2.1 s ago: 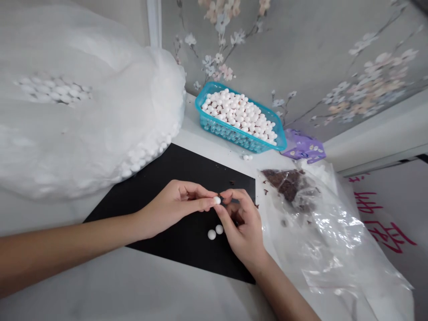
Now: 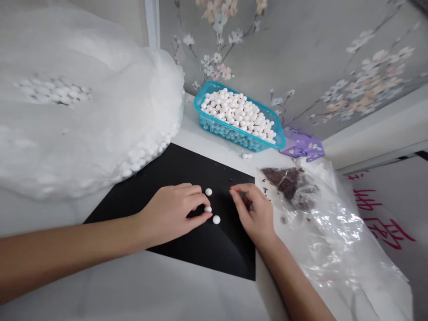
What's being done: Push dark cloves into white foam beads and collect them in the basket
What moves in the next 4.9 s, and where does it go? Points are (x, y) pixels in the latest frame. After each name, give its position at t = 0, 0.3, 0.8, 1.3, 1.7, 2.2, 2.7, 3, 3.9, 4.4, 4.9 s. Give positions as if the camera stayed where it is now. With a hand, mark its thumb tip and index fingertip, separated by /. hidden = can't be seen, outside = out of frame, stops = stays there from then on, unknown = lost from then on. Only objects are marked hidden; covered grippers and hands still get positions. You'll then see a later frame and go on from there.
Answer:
white foam bead: (208, 210) (208, 208) (208, 207) (207, 207) (206, 207) (207, 208) (205, 205) (208, 205) (206, 204) (202, 200) hidden
left hand: (209, 211)/(207, 210) (209, 209)/(205, 209) (209, 209)/(205, 211) (210, 210)/(202, 212) (211, 211)/(201, 212) (210, 211)/(204, 210) (206, 207)/(205, 205) (208, 204)/(204, 202) (208, 204)/(209, 194) (208, 203)/(212, 196) (205, 196)/(215, 196)
right hand: (234, 194)/(230, 193) (219, 204)/(216, 205) (218, 208)/(211, 207) (221, 219)/(210, 215) (218, 220)/(209, 220) (242, 184)/(235, 174) (236, 184)/(233, 184) (237, 185)/(233, 184) (237, 187)/(232, 184) (236, 186)/(232, 185) (234, 188)/(228, 186)

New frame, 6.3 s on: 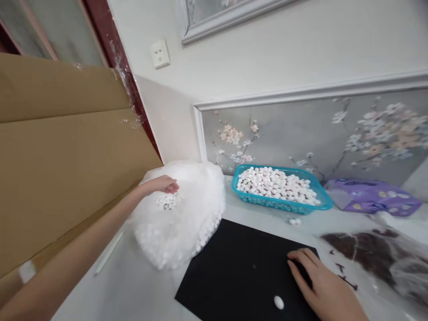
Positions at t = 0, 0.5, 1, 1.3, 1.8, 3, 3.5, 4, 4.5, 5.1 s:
handful of white foam beads: hidden (176, 194) (177, 184) (262, 242) (275, 242) (274, 245) (273, 247) (274, 242) stops
clear plastic bag of cloves: (395, 267) (395, 267) (395, 267) (395, 267) (395, 267) (395, 267) outside outside outside outside
left hand: (182, 180)/(180, 188) (180, 198)/(179, 195) (188, 188)/(186, 192) (269, 246)/(270, 246) (283, 253)/(287, 251) (282, 256)/(292, 246) (281, 254)/(293, 243) (279, 249)/(290, 242) (282, 252)/(295, 234) (289, 263)/(298, 251)
right hand: (292, 260)/(288, 259) (294, 263)/(291, 261) (295, 261)/(291, 260) (298, 264)/(293, 263) (313, 260)/(305, 254) unknown

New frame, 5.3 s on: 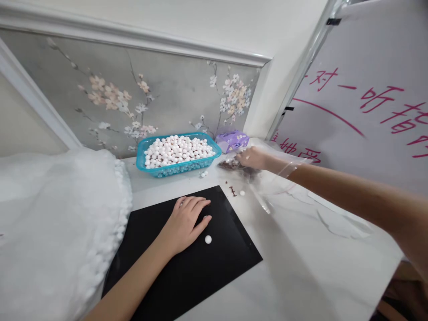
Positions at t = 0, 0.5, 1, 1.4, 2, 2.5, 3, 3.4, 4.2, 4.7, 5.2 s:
clear plastic bag of cloves: (261, 167) (268, 170) (271, 173) stops
white foam bead: hidden hidden hidden hidden hidden hidden (186, 200) (196, 200) (230, 234) (226, 230) (225, 226)
left hand: (208, 216)/(211, 204) (207, 215)/(210, 204) (208, 215)/(210, 205) (205, 215)/(206, 204) (188, 200)/(184, 189) (185, 199)/(182, 195) (186, 201)/(185, 201) (200, 202)/(196, 197) (231, 237)/(231, 234) (227, 233)/(225, 228) (226, 226)/(227, 224)
right hand: (242, 164)/(239, 157) (251, 157)/(250, 155) (283, 207)/(302, 214) (223, 215)/(227, 220) (214, 220)/(214, 213) (232, 210)/(224, 209) (235, 208)/(229, 210) (236, 209)/(230, 208) (239, 212)/(234, 211) (240, 207)/(236, 211) (237, 210)/(236, 214)

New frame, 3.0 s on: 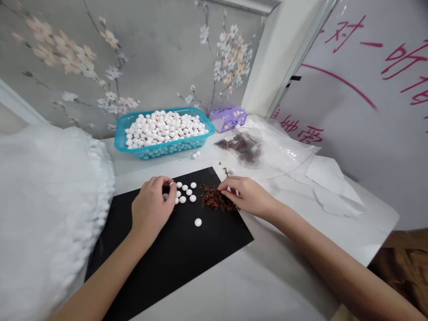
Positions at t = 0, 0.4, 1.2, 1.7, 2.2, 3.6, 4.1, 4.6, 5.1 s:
white foam bead: (172, 184) (181, 184) (218, 219) (214, 214) (214, 211) (211, 210) (211, 211) (209, 208) (199, 167)
left hand: (172, 186)/(171, 186) (185, 186)/(181, 181) (219, 222)/(219, 218) (214, 218)/(213, 212) (214, 211)/(216, 209) (213, 214)/(213, 211) (212, 214)/(211, 208) (210, 211)/(210, 206) (200, 207)/(206, 211)
right hand: (226, 191)/(219, 193) (226, 192)/(220, 192) (230, 194)/(224, 194) (232, 190)/(227, 193) (227, 194)/(225, 198) (220, 214)/(212, 211) (218, 214)/(210, 213) (215, 212)/(212, 202) (200, 169)/(199, 165)

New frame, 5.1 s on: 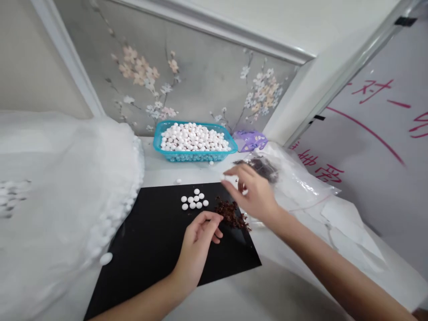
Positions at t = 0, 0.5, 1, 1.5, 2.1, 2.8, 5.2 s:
white foam bead: hidden hidden hidden (201, 226) (201, 224) (202, 224) (203, 212)
white foam bead: (106, 259) (106, 259) (106, 259) (106, 259) (106, 259) (106, 259) (137, 238)
left hand: (219, 215)/(222, 221) (210, 209)/(210, 217) (199, 221)/(203, 218) (201, 226)/(204, 226) (199, 225)/(201, 224) (200, 226)/(201, 227) (186, 212)/(193, 211)
right hand: (225, 180)/(224, 176) (229, 165)/(228, 162) (236, 192)/(232, 191) (228, 211)/(225, 213) (215, 218)/(210, 214) (204, 219)/(206, 227) (139, 242)/(141, 232)

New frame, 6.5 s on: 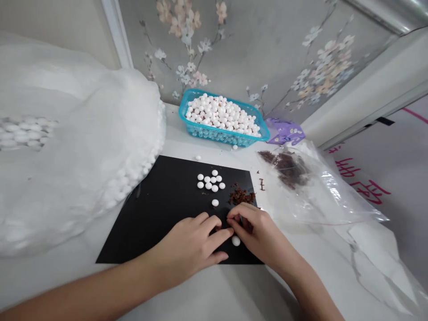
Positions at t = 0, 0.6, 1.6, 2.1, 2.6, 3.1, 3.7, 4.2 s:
white foam bead: (236, 240) (232, 256) (213, 218) (214, 218) (214, 219) (213, 217) stops
left hand: (226, 253)/(230, 233) (227, 254)/(229, 252) (211, 219)/(211, 212) (210, 221)/(212, 212) (209, 222)/(212, 217) (210, 221)/(211, 217) (211, 220)/(212, 218) (210, 217)/(210, 218)
right hand: (235, 220)/(231, 226) (228, 222)/(216, 220) (231, 217)/(223, 215) (227, 219)/(225, 226) (223, 220)/(223, 228) (223, 217)/(221, 223) (221, 217)/(219, 222) (226, 221)/(216, 218)

